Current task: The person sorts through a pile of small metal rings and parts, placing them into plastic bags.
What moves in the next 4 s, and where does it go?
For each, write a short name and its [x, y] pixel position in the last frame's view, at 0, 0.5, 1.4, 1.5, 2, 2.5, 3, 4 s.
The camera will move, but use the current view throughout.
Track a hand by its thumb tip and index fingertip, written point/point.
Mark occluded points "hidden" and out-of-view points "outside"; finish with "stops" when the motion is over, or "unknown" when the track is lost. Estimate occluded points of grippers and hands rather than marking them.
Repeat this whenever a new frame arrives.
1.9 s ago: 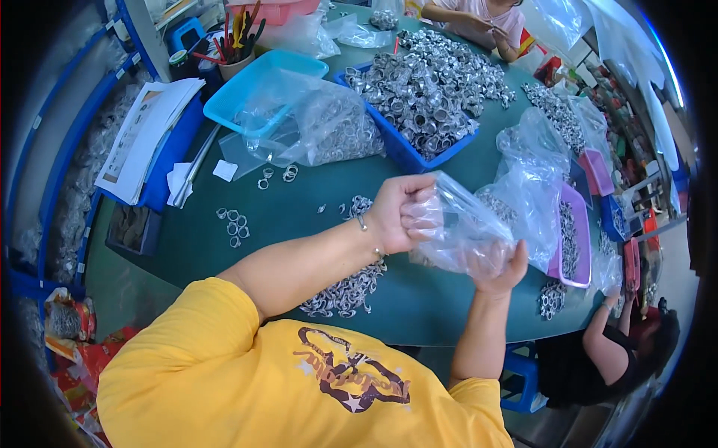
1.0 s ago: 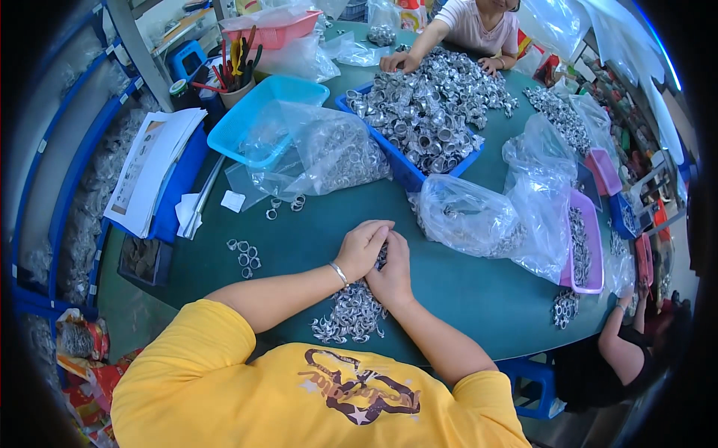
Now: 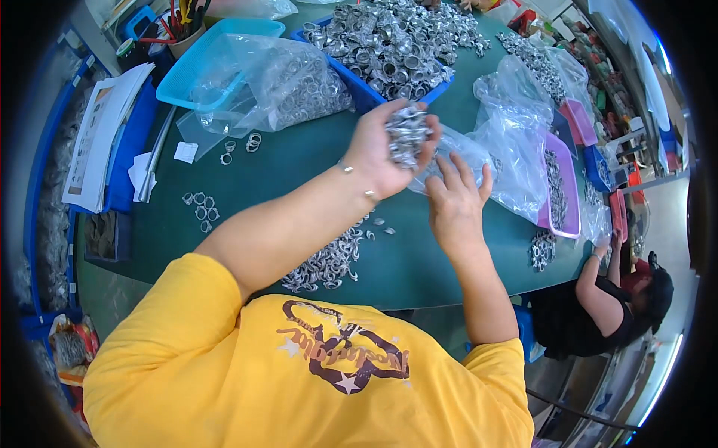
clear plastic bag: [458, 160] [430, 170] stops
first handful of small metal parts: [406, 134] [412, 146] [420, 161] [420, 161] hidden hidden hidden hidden
second handful of small metal parts: [328, 262] [328, 262] [336, 192] [326, 194] [451, 139] hidden hidden hidden
small handful of metal parts: hidden hidden hidden hidden [327, 231] [327, 231] [327, 231] [477, 165]
left hand: [402, 101]/[419, 105] [461, 139]/[453, 136] [328, 169]/[337, 158] [307, 156]/[328, 154] [437, 99]/[445, 108] [447, 129]/[456, 128] [359, 165]/[363, 156] [326, 215]/[314, 180]
right hand: [437, 193]/[433, 188] [438, 198]/[448, 190] [323, 196]/[337, 167] [333, 177]/[332, 165] [465, 116]/[447, 118] [466, 139]/[455, 140] [395, 180]/[398, 161] [463, 144]/[462, 141]

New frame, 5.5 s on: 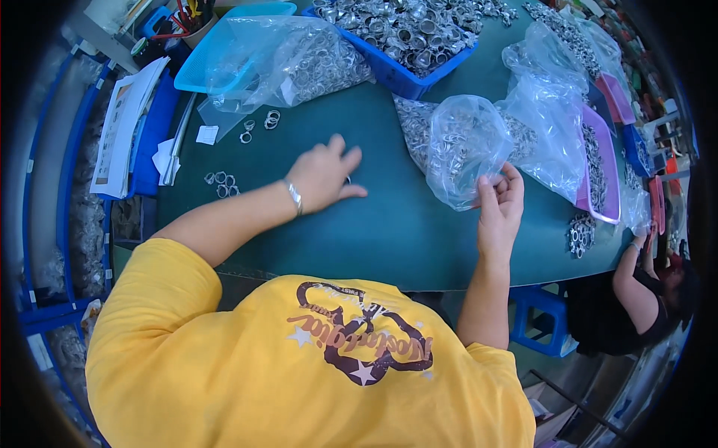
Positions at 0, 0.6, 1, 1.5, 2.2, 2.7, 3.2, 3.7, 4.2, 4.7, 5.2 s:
clear plastic bag: [466, 151] [468, 152] [468, 152] [468, 152] [468, 156] [466, 157] [507, 111] [428, 188] [467, 212] [441, 223] [542, 249]
clear bag of small metal parts: [421, 129] [421, 129] [421, 129] [421, 129] [421, 129] [421, 129] [421, 129] [421, 129] [469, 126] [445, 181] [526, 185]
left hand: [360, 187]/[349, 158] [379, 183]/[371, 168] [362, 178]/[347, 175] [437, 108]/[416, 112] [346, 178]/[348, 171] [444, 122]/[432, 99] outside [381, 240]/[402, 136] [429, 199]/[384, 99] [414, 194]/[425, 158] [391, 156]/[398, 152]
right hand: [481, 176]/[495, 161] [491, 195]/[506, 178] [476, 182]/[478, 174] [502, 202]/[508, 193] [488, 198]/[501, 179] [490, 171]/[482, 168] [611, 126]/[613, 150] [521, 136]/[557, 120] [470, 120]/[473, 139] [381, 215]/[425, 141] [586, 186]/[590, 178]

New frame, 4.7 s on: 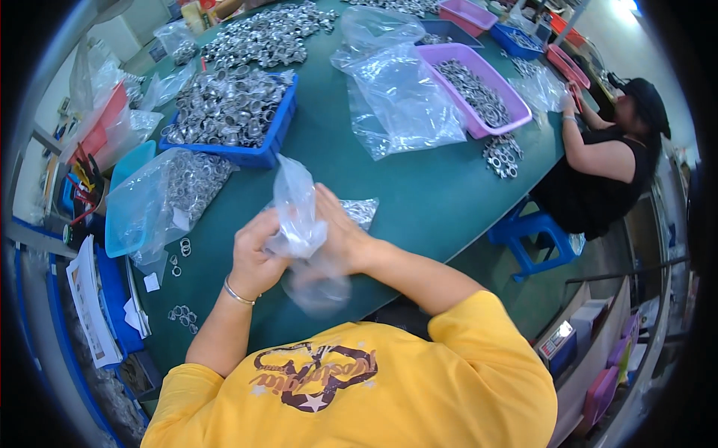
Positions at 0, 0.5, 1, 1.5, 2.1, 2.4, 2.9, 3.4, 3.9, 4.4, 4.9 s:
clear plastic bag: [314, 263] [401, 230] [472, 169] [315, 206] stops
clear bag of small metal parts: [331, 213] [400, 165] [473, 178] hidden hidden hidden hidden hidden hidden hidden hidden
blue bin of metal rings: [232, 115] [232, 115] [232, 115] [232, 115] [226, 115] [255, 115] [281, 128] stops
small curved metal part: hidden hidden hidden hidden hidden hidden hidden hidden [306, 212] [303, 233] [307, 256]
left hand: [300, 246]/[288, 214] [260, 232]/[262, 226] [259, 196]/[246, 169] [193, 177]/[189, 172] [176, 195]/[178, 188] [177, 194]/[179, 186] [178, 194]/[181, 178] [176, 194]/[179, 180] [176, 191]/[178, 182] [226, 230]/[218, 214] [289, 260]/[295, 256]
right hand: [300, 273]/[291, 195] [452, 123]/[455, 112] [488, 124]/[512, 122] [296, 154]/[280, 122] [262, 145]/[271, 135] [313, 131]/[324, 123] [269, 196]/[250, 190] [250, 182]/[250, 181] [314, 196]/[309, 195] [301, 237]/[297, 226] [301, 264]/[305, 237]

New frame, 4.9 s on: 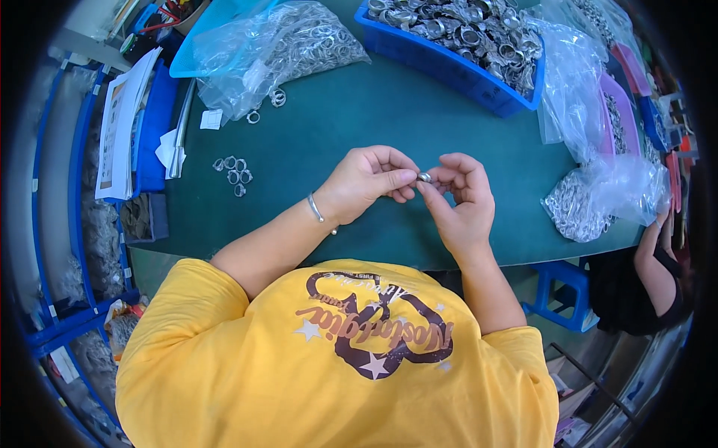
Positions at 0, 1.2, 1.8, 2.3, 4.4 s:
small curved metal part: [424, 177] [436, 195] [436, 195] [436, 195] hidden
left hand: [411, 172]/[416, 171] [397, 185]/[396, 183] stops
right hand: [420, 183]/[442, 159] [639, 190]/[651, 193] [581, 216]/[579, 216] [572, 170]/[576, 171] [478, 210]/[480, 205]

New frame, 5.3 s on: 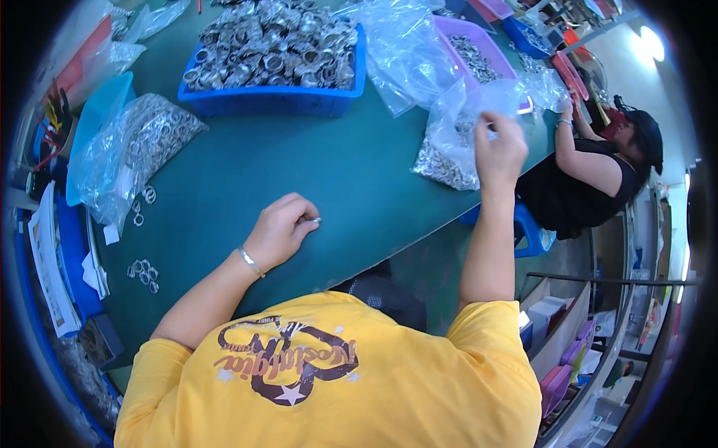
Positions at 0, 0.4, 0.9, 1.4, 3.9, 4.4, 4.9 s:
clear plastic bag: [460, 140] [460, 140] [460, 134] [461, 144] [476, 190] [476, 190] hidden
left hand: [315, 223]/[313, 217] [334, 197]/[332, 180] [280, 198]/[280, 193] [266, 206]/[266, 200] unknown
right hand: [486, 122]/[489, 116] [356, 199]/[346, 180] [517, 98]/[514, 94] [489, 125]/[490, 119] unknown

